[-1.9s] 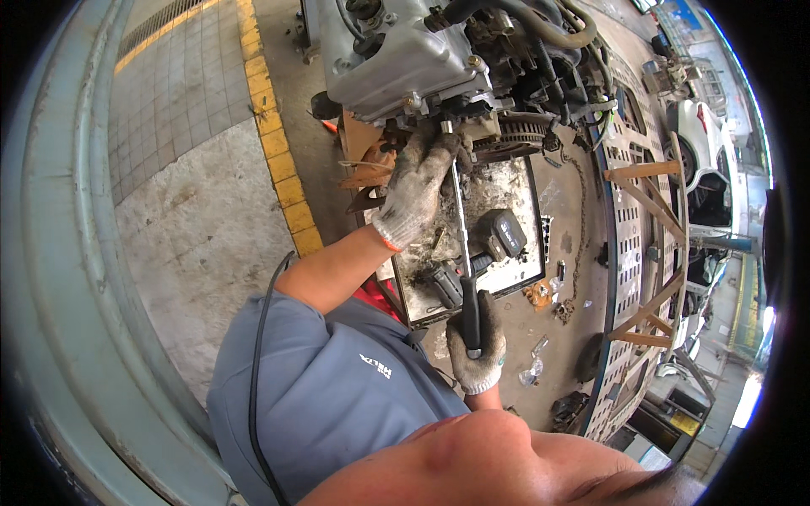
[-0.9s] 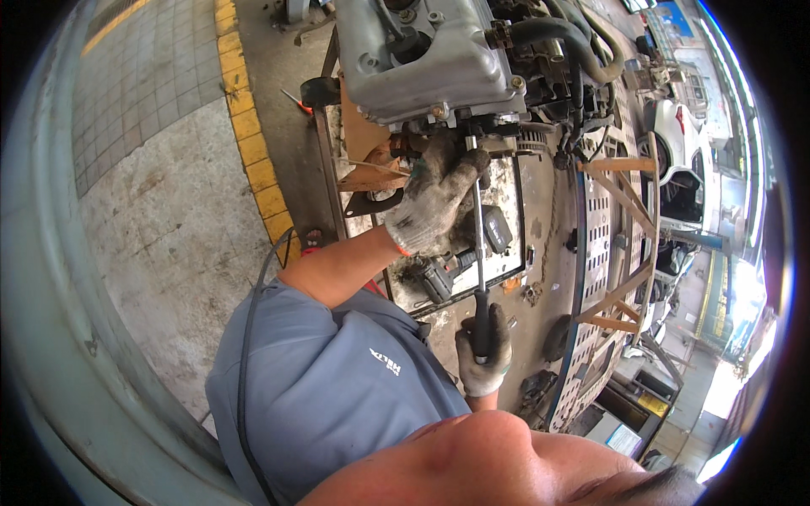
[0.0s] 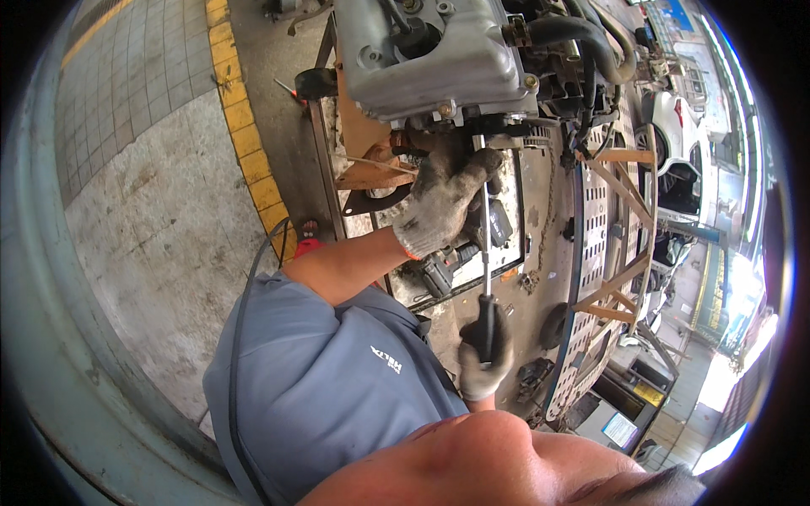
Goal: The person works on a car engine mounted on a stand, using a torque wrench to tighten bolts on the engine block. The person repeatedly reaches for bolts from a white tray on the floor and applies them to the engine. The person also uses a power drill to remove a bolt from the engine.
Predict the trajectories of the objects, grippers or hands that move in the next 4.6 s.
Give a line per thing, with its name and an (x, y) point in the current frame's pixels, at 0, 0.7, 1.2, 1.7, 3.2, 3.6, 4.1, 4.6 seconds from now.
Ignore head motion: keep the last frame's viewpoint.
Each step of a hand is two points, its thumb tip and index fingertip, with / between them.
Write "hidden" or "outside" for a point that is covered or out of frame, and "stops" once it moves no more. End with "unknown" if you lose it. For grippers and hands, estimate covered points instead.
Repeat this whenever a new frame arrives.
left hand: (484, 166)/(486, 147) (490, 165)/(491, 146) (489, 161)/(483, 138) (490, 166)/(485, 142) (494, 150)/(481, 135) (479, 151)/(482, 147) (473, 142)/(482, 141) (481, 145)/(487, 145)
right hand: (467, 338)/(490, 305) (479, 339)/(502, 306) (467, 337)/(502, 304) (497, 339)/(493, 303) (461, 331)/(503, 300) (464, 335)/(499, 301) (468, 331)/(493, 291) (473, 336)/(475, 285)

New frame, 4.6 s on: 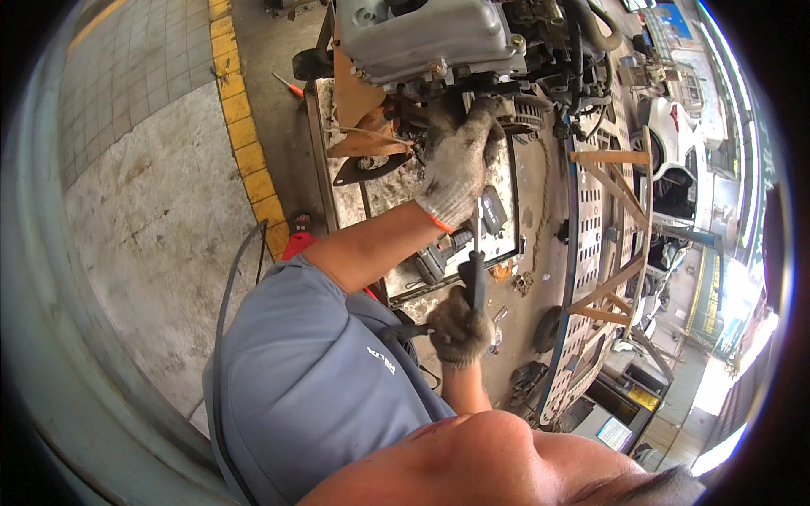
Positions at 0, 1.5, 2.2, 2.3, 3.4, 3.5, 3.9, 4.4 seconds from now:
long socket wrench with black handle: (477, 220) (471, 216) (443, 211) (452, 199) (470, 199) (458, 197) (475, 207) (461, 214)
left hand: (479, 118)/(484, 121) (473, 109)/(478, 121) (459, 62)/(464, 74) (463, 62)/(465, 75) (458, 65)/(464, 81) (458, 69)/(459, 82) stops
right hand: (469, 316)/(472, 264) (442, 302)/(464, 261) (441, 309)/(431, 292) (435, 305)/(434, 278) (468, 298)/(472, 240) (450, 285)/(476, 241) (477, 285)/(474, 260) (462, 280)/(489, 257)

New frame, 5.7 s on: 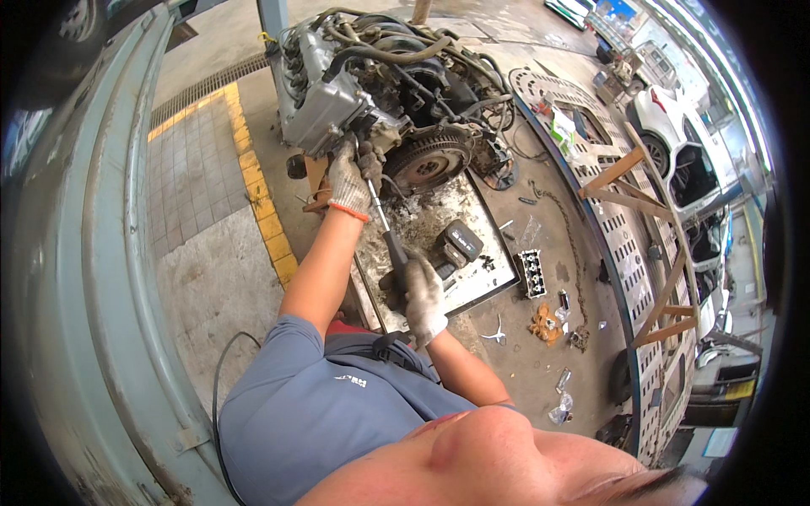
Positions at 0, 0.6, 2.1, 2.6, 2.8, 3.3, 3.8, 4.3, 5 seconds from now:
long socket wrench with black handle: (382, 218) (382, 216) (402, 226) (408, 246) (406, 248) (404, 249) (399, 239) (407, 230) (393, 216)
left hand: (340, 140)/(356, 140) (346, 136)/(358, 139) (348, 159)/(368, 151) (317, 159)/(347, 149) (319, 160)/(352, 151) (344, 182)/(358, 169) (339, 168)/(353, 158) (349, 163)/(360, 157) (346, 150)/(345, 140)
right hand: (406, 266)/(397, 252) (411, 277)/(404, 256) (424, 302)/(439, 272) (439, 317)/(451, 286) (439, 319)/(449, 287) (440, 319)/(451, 289) (430, 312)/(445, 282) (425, 305)/(443, 277) (407, 289)/(426, 263)

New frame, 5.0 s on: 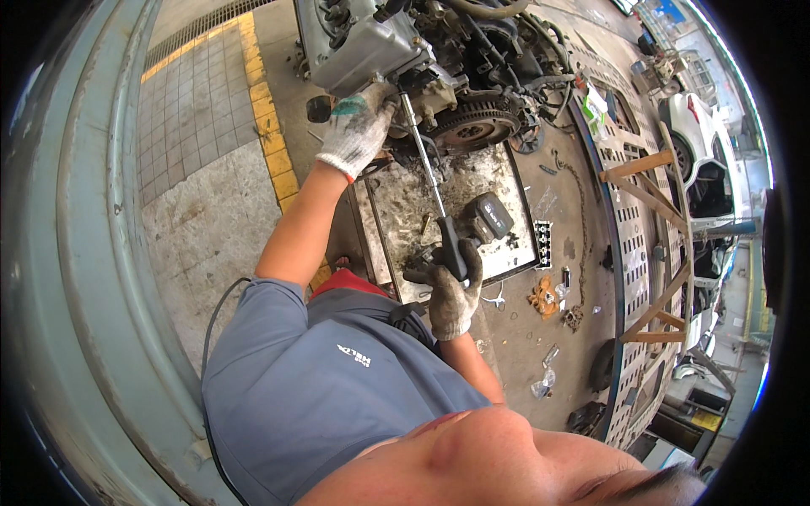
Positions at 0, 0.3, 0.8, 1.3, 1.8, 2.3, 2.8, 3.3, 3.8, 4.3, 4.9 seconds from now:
long socket wrench with black handle: (433, 186) (440, 185) (443, 186) (431, 195) (425, 198) (440, 209) (441, 193) (439, 196) (426, 198) (424, 199) (432, 196)
left hand: (389, 103)/(389, 90) (395, 103)/(390, 93) (397, 99)/(392, 89) (392, 94)/(393, 81) (390, 96)/(388, 84) (393, 99)/(392, 86) (389, 93)/(385, 79) (392, 93)/(390, 81) (391, 94)/(386, 83) (396, 92)/(396, 78) (399, 90)/(394, 75)
right hand: (439, 272)/(461, 244) (441, 271)/(468, 243) (445, 269)/(470, 243) (432, 276)/(461, 261) (434, 281)/(469, 276) (507, 309)/(466, 293) (497, 284)/(496, 258) (453, 276)/(485, 274) (442, 281)/(466, 278) (436, 281)/(467, 274) (455, 267)/(479, 259)

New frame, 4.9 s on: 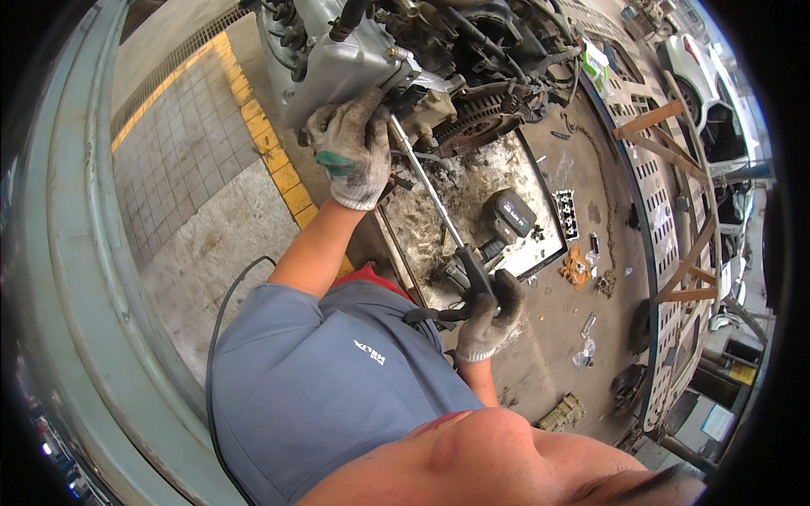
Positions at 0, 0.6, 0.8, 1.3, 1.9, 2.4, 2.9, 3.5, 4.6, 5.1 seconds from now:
long socket wrench with black handle: (444, 216) (445, 210) (448, 210) (450, 217) (451, 215) (446, 206) (464, 212) (459, 214) (433, 219) (429, 212)
left hand: (384, 110)/(375, 93) (376, 121)/(370, 99) (376, 127)/(364, 103) (427, 187)/(442, 165) (397, 138)/(392, 117) (402, 129)/(402, 116) (422, 148)/(409, 119) (433, 136)/(412, 115) (387, 112)/(361, 99) (378, 97)/(364, 85)
right hand: (479, 291)/(503, 277) (483, 294)/(494, 282) (487, 292)/(498, 279) (480, 315)/(494, 262) (468, 315)/(466, 275) (456, 289)/(476, 254) (470, 295)/(497, 258) (484, 319)/(490, 268) (445, 293)/(467, 252) (450, 288)/(462, 252)

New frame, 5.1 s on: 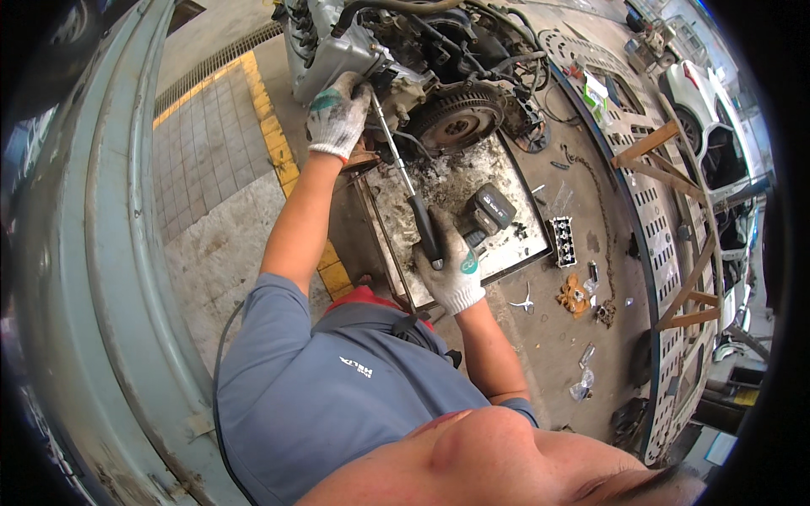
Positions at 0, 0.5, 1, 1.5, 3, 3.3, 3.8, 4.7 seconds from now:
right hand: (422, 248)/(432, 212) (420, 249)/(433, 204) (430, 252)/(426, 213) (420, 256)/(430, 212) (425, 250)/(435, 205) (422, 250)/(438, 205) (430, 249)/(431, 210) (437, 239)/(433, 214)

